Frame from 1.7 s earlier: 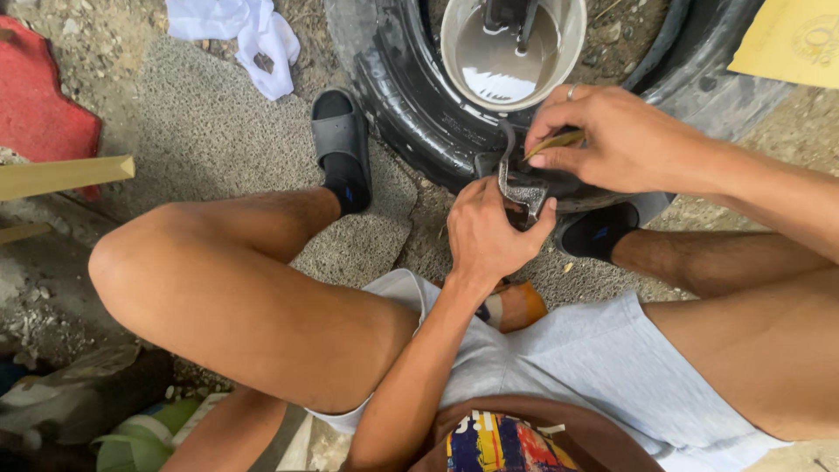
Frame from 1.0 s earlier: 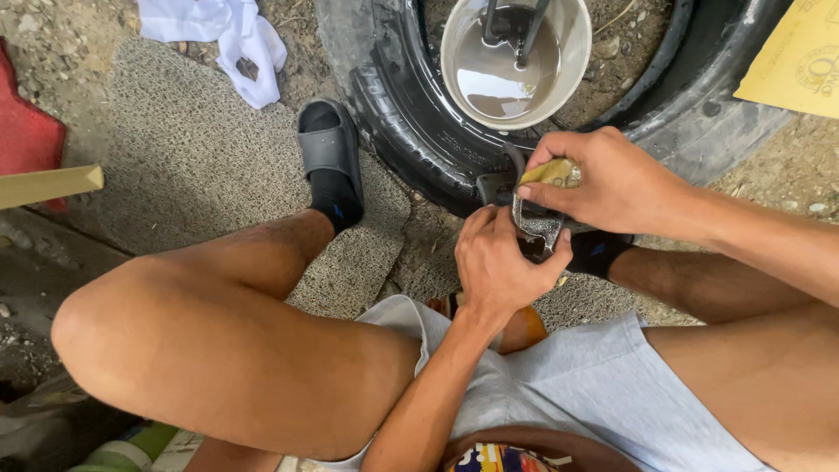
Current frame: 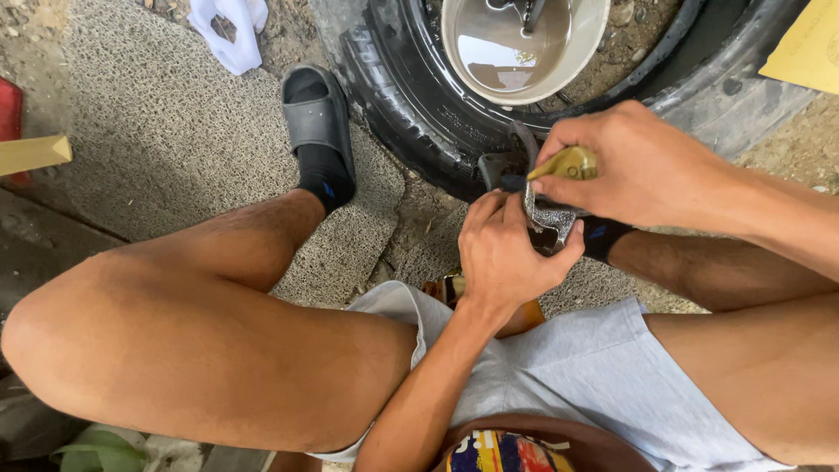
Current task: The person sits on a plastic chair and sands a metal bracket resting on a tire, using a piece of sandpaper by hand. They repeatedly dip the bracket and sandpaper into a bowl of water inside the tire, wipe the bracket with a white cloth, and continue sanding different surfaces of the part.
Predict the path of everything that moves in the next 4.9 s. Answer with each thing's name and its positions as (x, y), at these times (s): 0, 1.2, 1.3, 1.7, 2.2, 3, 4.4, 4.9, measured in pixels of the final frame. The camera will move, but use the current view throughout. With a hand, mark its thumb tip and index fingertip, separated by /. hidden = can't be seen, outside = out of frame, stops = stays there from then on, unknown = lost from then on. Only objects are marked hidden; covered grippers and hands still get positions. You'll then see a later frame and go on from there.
folded yellow sandpaper piece: (566, 164) (555, 179) (559, 165) (558, 174) (569, 158) (564, 205) (568, 196) (575, 208)
left hand: (576, 224)/(530, 197) (575, 225)/(528, 202) (575, 225)/(528, 200) (576, 228)/(528, 202) (570, 226)/(525, 201) (582, 257)/(534, 191) (563, 224)/(539, 200) (560, 217)/(540, 198)
right hand: (540, 193)/(545, 169) (540, 198)/(541, 175) (538, 190)/(545, 166) (545, 195)/(547, 172) (547, 190)/(546, 170) (551, 214)/(550, 201) (567, 229)/(555, 190) (562, 224)/(549, 194)

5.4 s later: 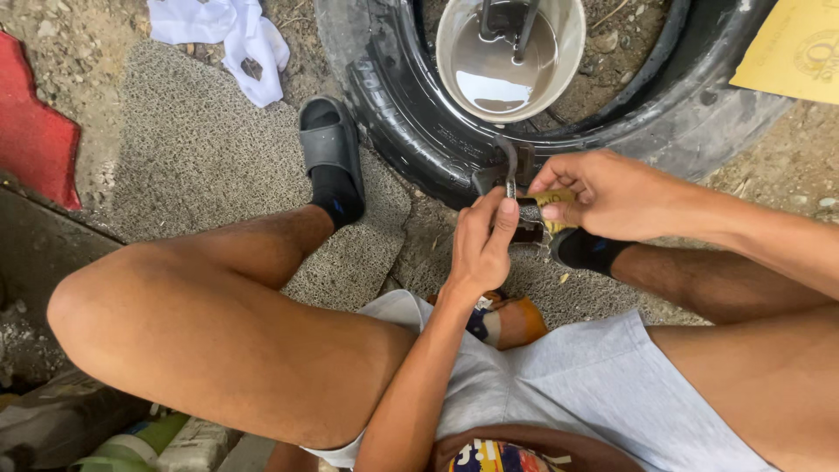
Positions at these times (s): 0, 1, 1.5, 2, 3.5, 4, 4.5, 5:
dark metal bracket: (519, 203) (517, 204) (519, 199) (514, 198) (501, 184) (496, 179) (518, 212) (530, 204)
folded yellow sandpaper piece: (556, 206) (549, 195) (562, 179) (547, 197) (520, 212) (514, 205) (524, 201) (545, 165)
left hand: (513, 197)/(518, 198) (490, 192)/(523, 189) (486, 190)/(520, 188) (488, 183)/(521, 197) (490, 211)/(515, 223) (479, 207)/(515, 215) (484, 202)/(516, 216) (491, 203)/(531, 221)
right hand: (537, 217)/(534, 198) (533, 197)/(533, 181) (530, 199)/(533, 172) (536, 203)/(516, 179) (501, 204)/(546, 204) (490, 203)/(530, 205) (491, 186)/(535, 198) (524, 140)/(553, 159)

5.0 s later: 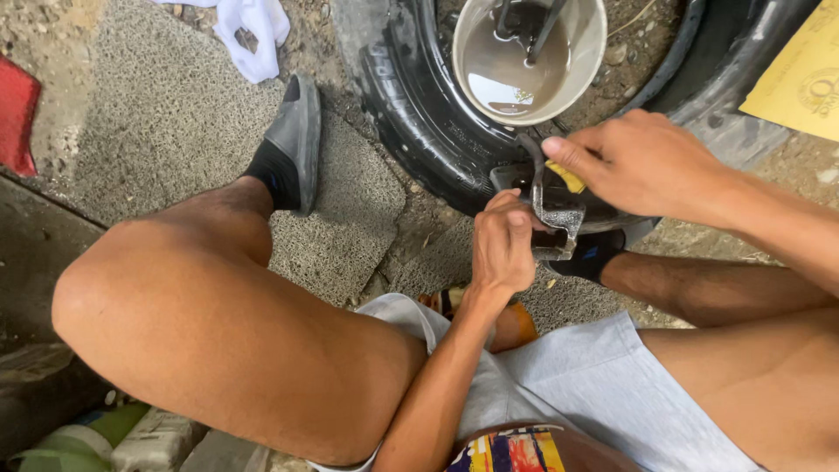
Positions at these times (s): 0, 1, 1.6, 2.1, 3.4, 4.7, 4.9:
dark metal bracket: (547, 212) (537, 208) (538, 208) (536, 206) (533, 201) (533, 222) (524, 211)
folded yellow sandpaper piece: (565, 174) (562, 219) (567, 223) (559, 228) (550, 222) (548, 216) (544, 226)
left hand: (513, 210)/(542, 229) (516, 207)/(532, 225) (515, 205)/(527, 227) (518, 206)/(527, 230) (515, 200)/(524, 225) stops
right hand: (549, 148)/(570, 168) (560, 251)/(559, 189) (580, 263)/(571, 197) (562, 263)/(568, 190) (550, 243)/(546, 210) (553, 234)/(551, 214) (550, 243)/(552, 219)

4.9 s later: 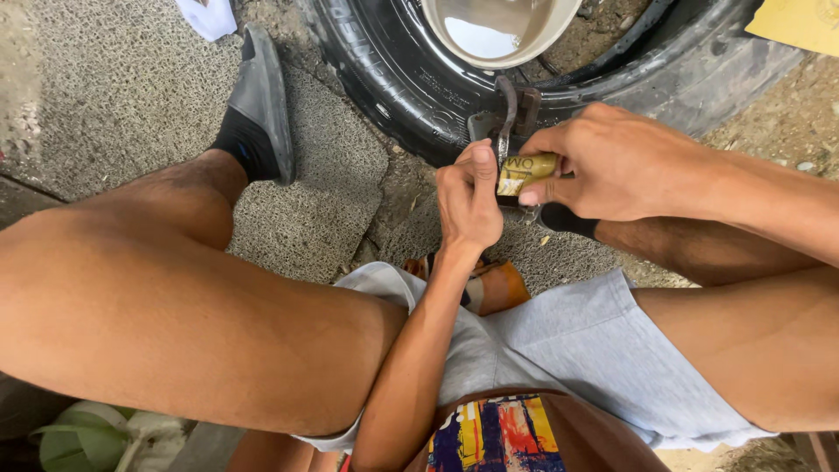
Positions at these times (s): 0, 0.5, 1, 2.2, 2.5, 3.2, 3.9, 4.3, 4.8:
dark metal bracket: (503, 155) (507, 145) (516, 153) (518, 152) (516, 152) (544, 154) (573, 155) (561, 146) (519, 119)
folded yellow sandpaper piece: (527, 172) (533, 170) (551, 113) (553, 110) (559, 155) (572, 66) (546, 90) (547, 92) (536, 105)
left hand: (482, 144)/(505, 173) (483, 140)/(503, 177) (481, 126)/(512, 163) (483, 126)/(514, 161) (485, 125)/(516, 160) (551, 156)/(541, 188) (615, 195)/(569, 206) (604, 184)/(565, 191) (426, 111)/(437, 70)
right hand: (534, 190)/(537, 164) (537, 190)/(537, 157) (557, 122)/(569, 134) (554, 88)/(578, 125) (546, 146)/(552, 151) (575, 62)/(588, 74) (542, 76)/(549, 116) (542, 78)/(536, 99) (531, 89)/(516, 116)

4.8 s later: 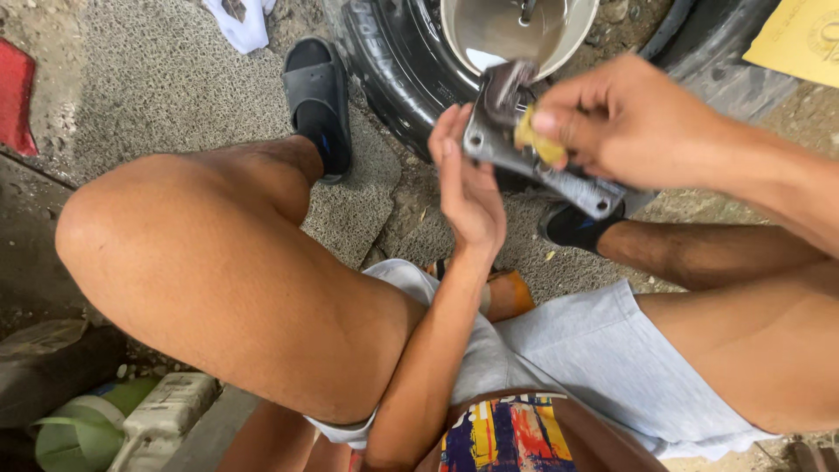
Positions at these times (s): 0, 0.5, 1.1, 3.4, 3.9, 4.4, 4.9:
dark metal bracket: (524, 147) (518, 192) (489, 177) outside (547, 11) (535, 23) (535, 23)
folded yellow sandpaper piece: (539, 138) (528, 165) (574, 202) hidden hidden outside outside
left hand: (444, 138)/(454, 98) (436, 151)/(502, 128) (418, 176)/(440, 116) (506, 21)/outside (520, 41)/outside outside outside/(510, 11)
right hand: (534, 126)/(522, 144) (521, 155)/(515, 193) (572, 210)/(558, 202) unknown

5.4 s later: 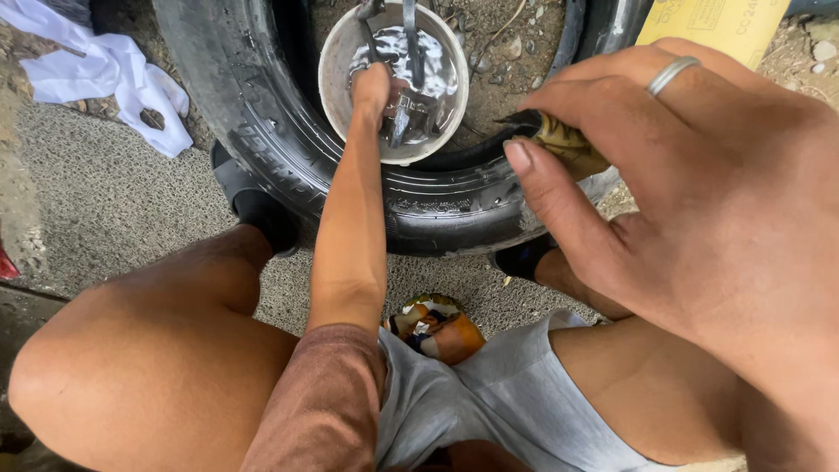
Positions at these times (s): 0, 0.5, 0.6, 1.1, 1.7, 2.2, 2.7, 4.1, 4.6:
dark metal bracket: (402, 110) (402, 110) (402, 110) (402, 110) (402, 110) (428, 85) (401, 100) (353, 184) (343, 171)
folded yellow sandpaper piece: (564, 142) (555, 126) (555, 137) (600, 158) (588, 122) (564, 161) (551, 123) (476, 154) hidden
left hand: (386, 62)/(404, 72) (382, 52)/(401, 70) (403, 72)/(415, 93) (371, 65)/(359, 73) (381, 53)/(389, 74) (426, 96)/(418, 79) (399, 111)/(373, 100) (316, 179)/(316, 180) (322, 195)/(321, 200)
right hand: (523, 148)/(546, 107) (551, 158)/(565, 116) (563, 172)/(573, 127) (607, 175)/(633, 131) (562, 141)/(586, 98) (542, 184)/(580, 148) (551, 161)/(587, 121) (469, 179)/(471, 150) (402, 107)/(414, 102)

